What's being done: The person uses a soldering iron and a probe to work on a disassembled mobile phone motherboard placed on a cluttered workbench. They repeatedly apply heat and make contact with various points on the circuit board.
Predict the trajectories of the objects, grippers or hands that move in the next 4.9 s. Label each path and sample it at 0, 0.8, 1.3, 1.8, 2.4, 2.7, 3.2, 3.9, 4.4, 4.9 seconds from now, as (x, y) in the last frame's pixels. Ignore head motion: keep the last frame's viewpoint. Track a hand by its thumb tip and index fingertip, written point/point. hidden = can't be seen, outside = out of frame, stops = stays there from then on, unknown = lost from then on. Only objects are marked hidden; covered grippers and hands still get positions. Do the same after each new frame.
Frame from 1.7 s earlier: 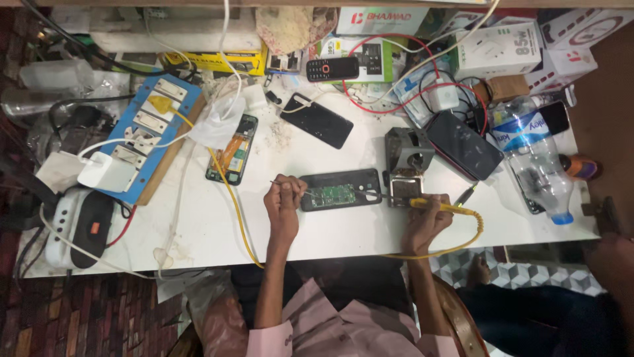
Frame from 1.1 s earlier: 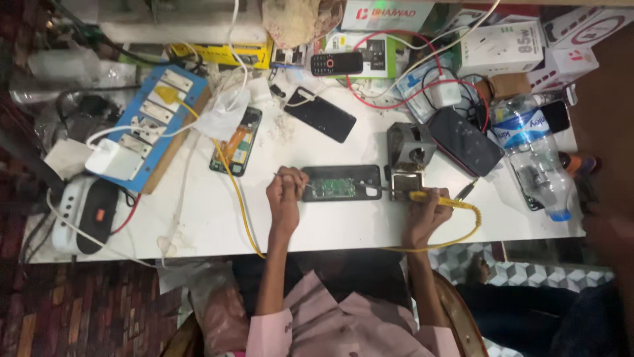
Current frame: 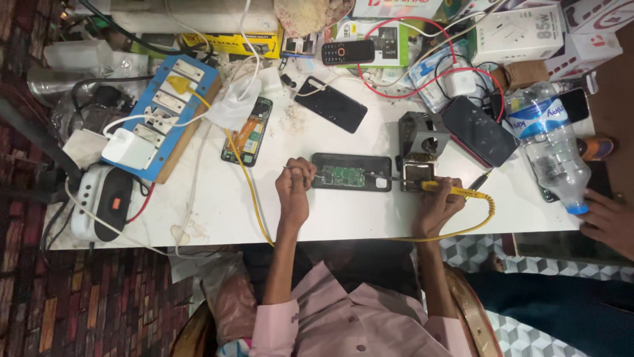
thin metal tweezers (probe): (303, 173) (306, 172) (304, 170) (303, 168) (298, 165) (296, 164) (295, 153) (303, 160) stops
left hand: (295, 167)/(307, 177) (300, 165)/(310, 177) (295, 163)/(307, 175) (292, 161)/(303, 173) (288, 157)/(300, 167) (285, 154)/(298, 165) (283, 140)/(289, 151) (298, 150)/(309, 157) (295, 153)/(307, 160) (298, 155)/(307, 163)

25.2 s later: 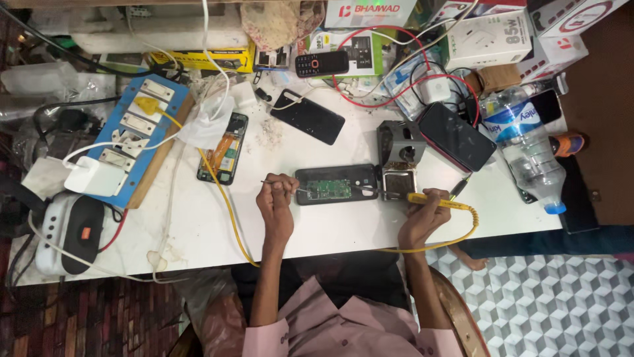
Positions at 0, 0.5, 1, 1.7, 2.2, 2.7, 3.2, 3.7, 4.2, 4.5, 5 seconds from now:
thin metal tweezers (probe): (283, 186) (283, 184) (321, 193) hidden hidden hidden hidden hidden (288, 181) stops
left hand: (275, 182)/(287, 190) (273, 179)/(286, 187) (330, 194)/(340, 193) outside outside (409, 345)/(400, 341) (383, 302)/(383, 298) (314, 275)/(327, 272) (279, 173)/(292, 173) (285, 172)/(295, 177) (286, 176)/(296, 184)

